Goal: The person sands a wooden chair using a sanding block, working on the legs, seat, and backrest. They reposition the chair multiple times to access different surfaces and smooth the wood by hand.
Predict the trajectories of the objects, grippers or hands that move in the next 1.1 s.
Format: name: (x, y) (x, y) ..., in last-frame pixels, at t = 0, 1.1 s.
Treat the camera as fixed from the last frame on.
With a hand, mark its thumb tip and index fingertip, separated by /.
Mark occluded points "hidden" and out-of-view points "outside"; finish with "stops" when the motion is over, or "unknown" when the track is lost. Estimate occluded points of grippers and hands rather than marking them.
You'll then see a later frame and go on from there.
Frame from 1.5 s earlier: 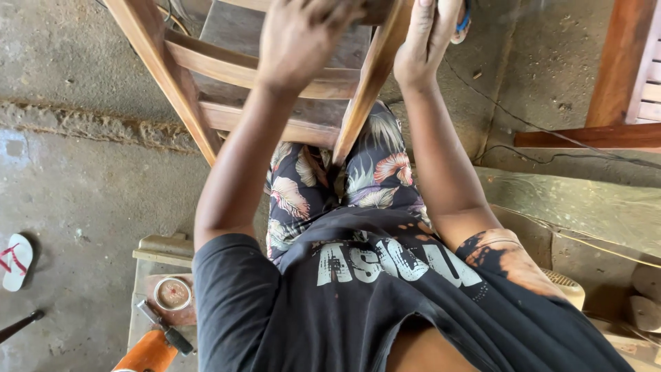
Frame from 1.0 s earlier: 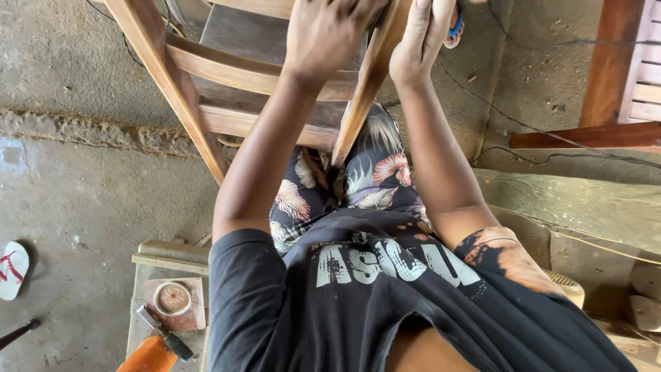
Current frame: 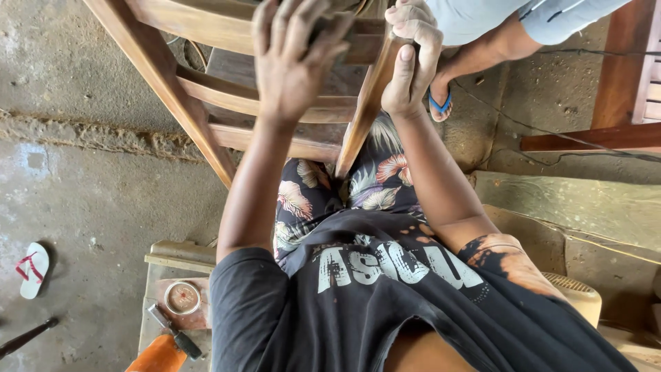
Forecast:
wooden slat-back chair: (279, 98) (236, 108)
small sanding block: (333, 23) (348, 30)
left hand: (351, 38)/(349, 12) (368, 47)/(350, 20)

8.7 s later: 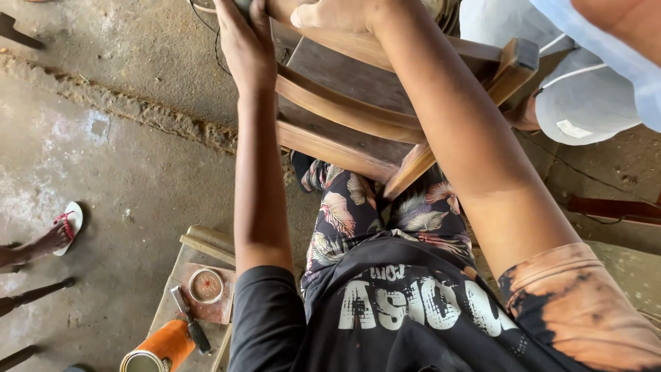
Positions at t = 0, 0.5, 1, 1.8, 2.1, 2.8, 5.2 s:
small sanding block: (243, 5) (243, 86) (251, 32) (260, 33) (255, 43) outside (253, 35)
left hand: outside (254, 90)/(238, 76) (265, 44)/(233, 16) (276, 36)/(235, 20) (266, 51)/(222, 21) outside (268, 21)/(214, 5)

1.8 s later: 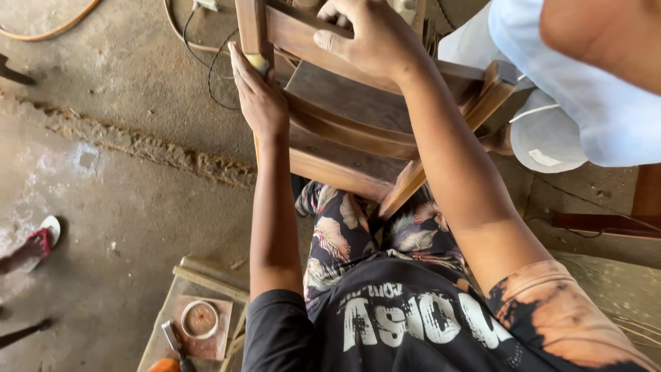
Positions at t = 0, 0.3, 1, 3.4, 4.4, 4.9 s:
wooden slat-back chair: (349, 126) (346, 131) (352, 127) (354, 128) (363, 130) (356, 135)
small sanding block: (256, 64) (252, 73) outside (252, 65) (270, 22) (287, 49)
left hand: (271, 66)/(233, 53) (262, 80)/(221, 54) outside (265, 53)/(217, 39) (279, 43)/(279, 31) (310, 46)/(271, 30)
right hand: (316, 38)/(323, 19) (318, 40)/(342, 25) (317, 37)/(322, 19) (320, 35)/(327, 24) (335, 49)/(337, 27) (356, 88)/(370, 49)

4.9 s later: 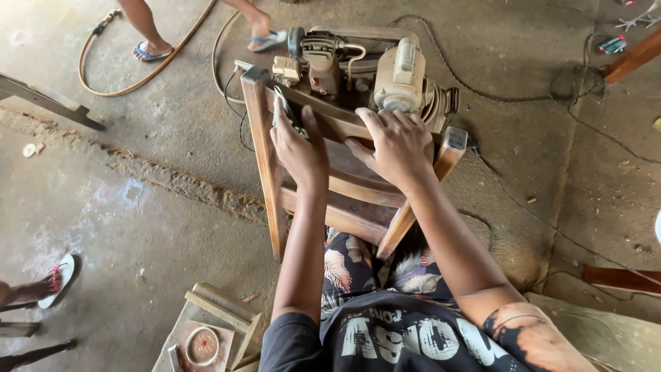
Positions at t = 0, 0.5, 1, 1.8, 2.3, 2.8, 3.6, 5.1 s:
wooden slat-back chair: (346, 181) (345, 185) (349, 183) (348, 183) (344, 184) (341, 186) (336, 177) (331, 204)
small sanding block: (289, 112) (280, 93) (285, 89) (279, 94) (312, 99) (271, 96) (264, 128) (265, 143)
left hand: (307, 109)/(277, 98) (329, 100)/(272, 91) (333, 98)/(273, 86) (321, 100)/(268, 98) (326, 120)/(310, 101) (276, 113)/(264, 98) (272, 121)/(260, 138) (276, 145)/(251, 150)
right hand: (345, 142)/(358, 111) (346, 143)/(360, 113) (350, 140)/(364, 109) (351, 143)/(367, 111) (354, 143)/(367, 109) (352, 143)/(367, 111) (351, 136)/(368, 111) (340, 151)/(347, 133)

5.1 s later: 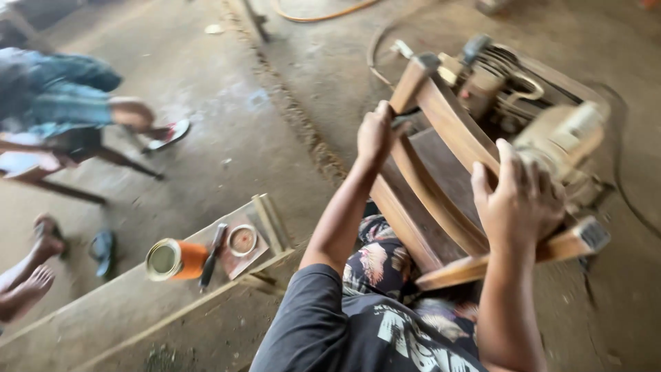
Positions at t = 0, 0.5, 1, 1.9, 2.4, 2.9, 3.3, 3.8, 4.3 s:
small sanding block: (403, 117) (396, 120) (398, 120) (413, 77) (404, 103) (404, 107) (405, 115) (410, 112) (396, 124)
left hand: (410, 124)/(388, 115) (401, 128)/(381, 116) (400, 128)/(386, 96) (414, 84)/(408, 87) (417, 104)/(395, 110) (410, 112)/(397, 106) (415, 117)/(399, 113) (419, 107)/(404, 116) (409, 121)/(388, 131)
right hand: (483, 157)/(502, 144) (525, 189)/(532, 163) (474, 180)/(499, 152) (478, 183)/(503, 151) (481, 178)/(504, 148) (482, 177)/(502, 147) (483, 176)/(504, 148) stops

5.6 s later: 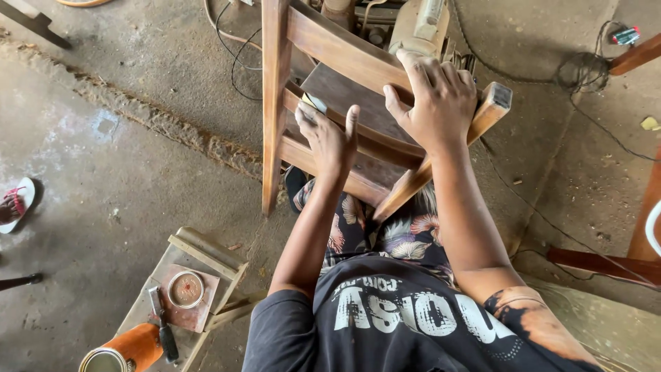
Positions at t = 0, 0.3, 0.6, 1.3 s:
left hand: (356, 107)/(299, 107) (354, 111)/(297, 108) (361, 111)/(300, 99) (317, 103)/(294, 97)

